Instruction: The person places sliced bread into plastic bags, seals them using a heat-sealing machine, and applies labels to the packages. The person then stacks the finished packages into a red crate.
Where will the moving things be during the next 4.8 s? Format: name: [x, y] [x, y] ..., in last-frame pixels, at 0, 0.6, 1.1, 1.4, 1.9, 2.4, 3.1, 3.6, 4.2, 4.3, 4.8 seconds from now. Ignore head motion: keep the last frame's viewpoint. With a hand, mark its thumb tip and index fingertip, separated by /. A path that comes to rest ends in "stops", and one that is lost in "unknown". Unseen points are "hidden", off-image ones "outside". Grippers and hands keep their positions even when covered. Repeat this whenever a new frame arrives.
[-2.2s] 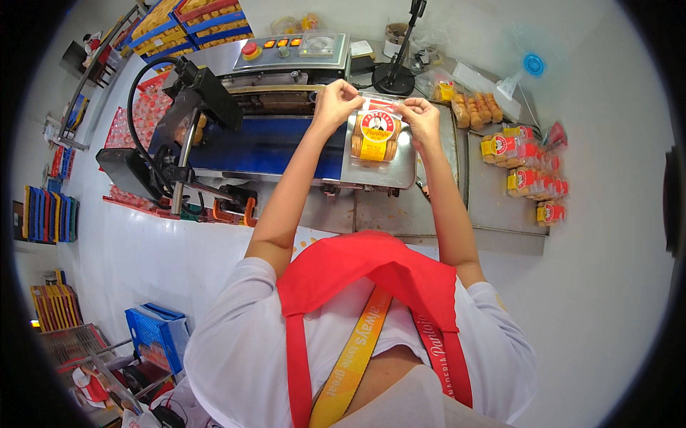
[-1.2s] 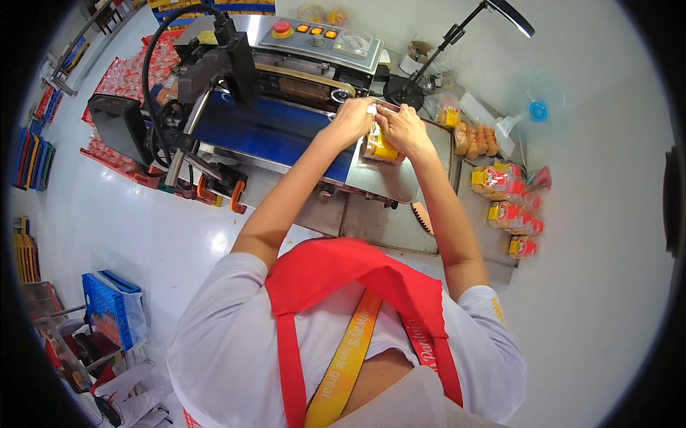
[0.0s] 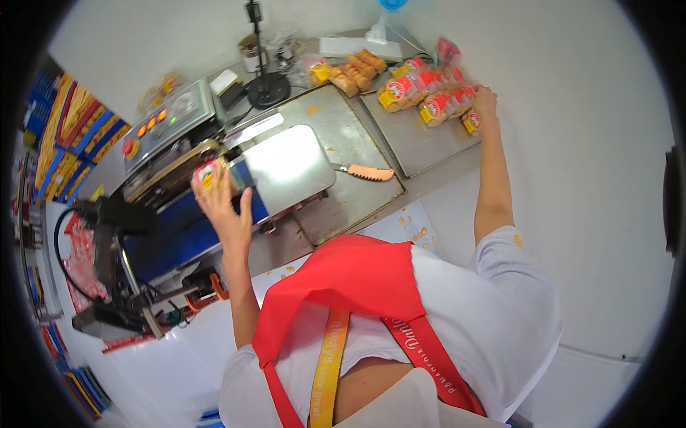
clear bag of sliced bread with red and yellow label: [211, 177] [127, 252] stops
clear bag of sliced bread with red and yellow label: [435, 109] [422, 104] [345, 108] [286, 116] [272, 137] [278, 146] [274, 149] [268, 152] [270, 158] [264, 161] [234, 177]
left hand: [247, 190]/[229, 167] [382, 149]/[376, 118] [314, 99]/[335, 99] [276, 130]/[268, 111] [254, 143]/[247, 130] [260, 144]/[257, 142] [254, 140]/[250, 134] [240, 133]/[235, 131] [239, 138]/[241, 132] [241, 147]/[237, 135] [231, 185]/[212, 167]
right hand: [467, 96]/[473, 90] [419, 88]/[424, 86] [351, 66]/[355, 22] [302, 125]/[322, 80] [288, 124]/[290, 119] [292, 126]/[292, 125] [288, 124]/[287, 124] [273, 120]/[280, 110] [249, 143]/[250, 132] [243, 147]/[242, 133] [227, 151]/[234, 142]

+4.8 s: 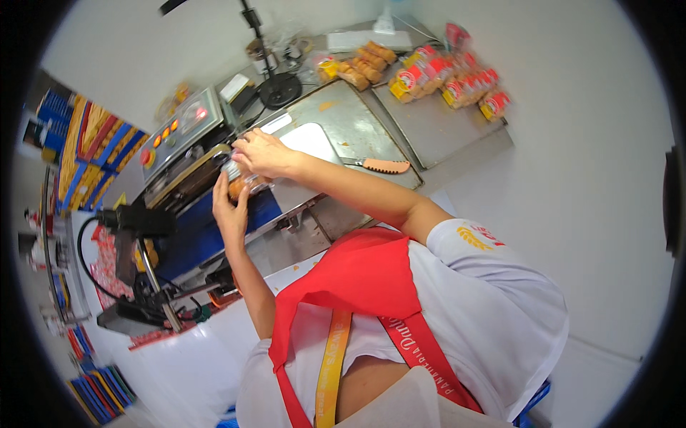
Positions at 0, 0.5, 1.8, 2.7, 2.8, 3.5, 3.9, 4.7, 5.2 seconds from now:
clear bag of sliced bread with red and yellow label: [245, 180] [227, 190] [160, 248] stops
clear bag of sliced bread with red and yellow label: [493, 105] [494, 103] [286, 126] [278, 155] [275, 156] [271, 163] [275, 158] [229, 200] [205, 208]
left hand: [245, 188]/[225, 173] [225, 203]/[208, 185] [257, 119]/[274, 101] [264, 144]/[263, 140] [262, 141]/[263, 138] [252, 135]/[241, 130] [255, 132]/[256, 129] [258, 171]/[246, 164] [313, 169]/[303, 147]
right hand: [238, 156]/[244, 147] [496, 105]/[499, 102] [291, 82]/[312, 21] [296, 123]/[296, 120] [292, 121]/[292, 121] [281, 119]/[286, 106] [282, 120]/[282, 117] [249, 139]/[246, 123] [332, 84]/[330, 65]

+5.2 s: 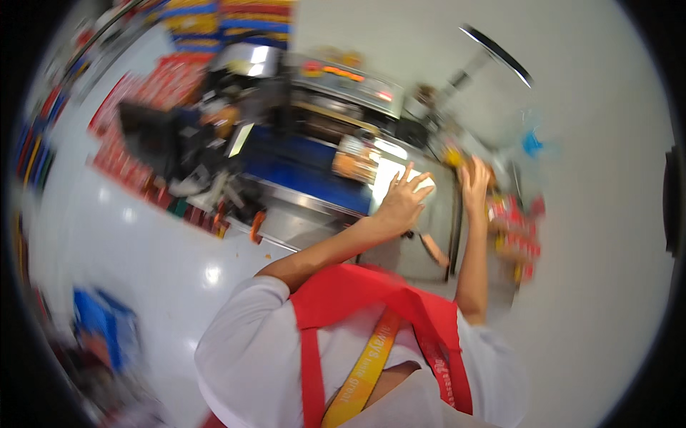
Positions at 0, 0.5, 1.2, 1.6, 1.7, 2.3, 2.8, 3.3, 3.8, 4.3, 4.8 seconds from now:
clear bag of sliced bread with red and yellow label: [509, 245] [509, 245] [480, 205] [457, 180] [443, 167] [416, 164] [412, 173] [412, 173] [410, 183] [396, 172] [394, 176]
left hand: [419, 208]/[430, 190] [427, 271]/[442, 258] [479, 204]/[481, 191] [454, 166]/[455, 167] [443, 161]/[444, 152] [413, 162]/[409, 146] [404, 157]/[404, 153] [411, 154]/[411, 153] [407, 160]/[402, 148] [389, 143]/[390, 139] [390, 156]/[391, 144]
right hand: [464, 172]/[474, 159] [517, 245]/[523, 241] [503, 205]/[503, 189] [500, 174]/[522, 152] [492, 170]/[513, 154] [436, 173]/[441, 166] [434, 169]/[433, 170] [436, 168]/[435, 168] [438, 178]/[441, 175] [415, 157]/[419, 156] [394, 159]/[395, 146]

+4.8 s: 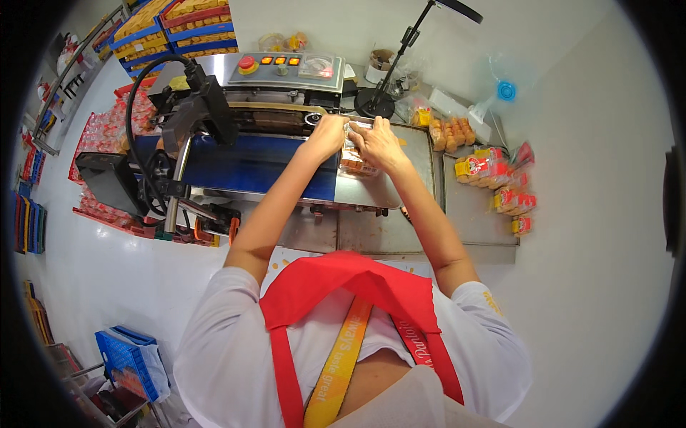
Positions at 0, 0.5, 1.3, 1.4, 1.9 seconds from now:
clear bag of sliced bread with red and yellow label: [359, 153] [338, 137] [262, 170] hidden hidden
left hand: [347, 134]/[346, 121] [289, 222]/[284, 202] [254, 360]/[255, 359] [230, 352]/[231, 351] [168, 328]/[170, 328]
right hand: [351, 136]/[350, 122] [346, 120]/[350, 109] [314, 112]/[322, 92] [161, 162]/[167, 132] [104, 166]/[105, 145]

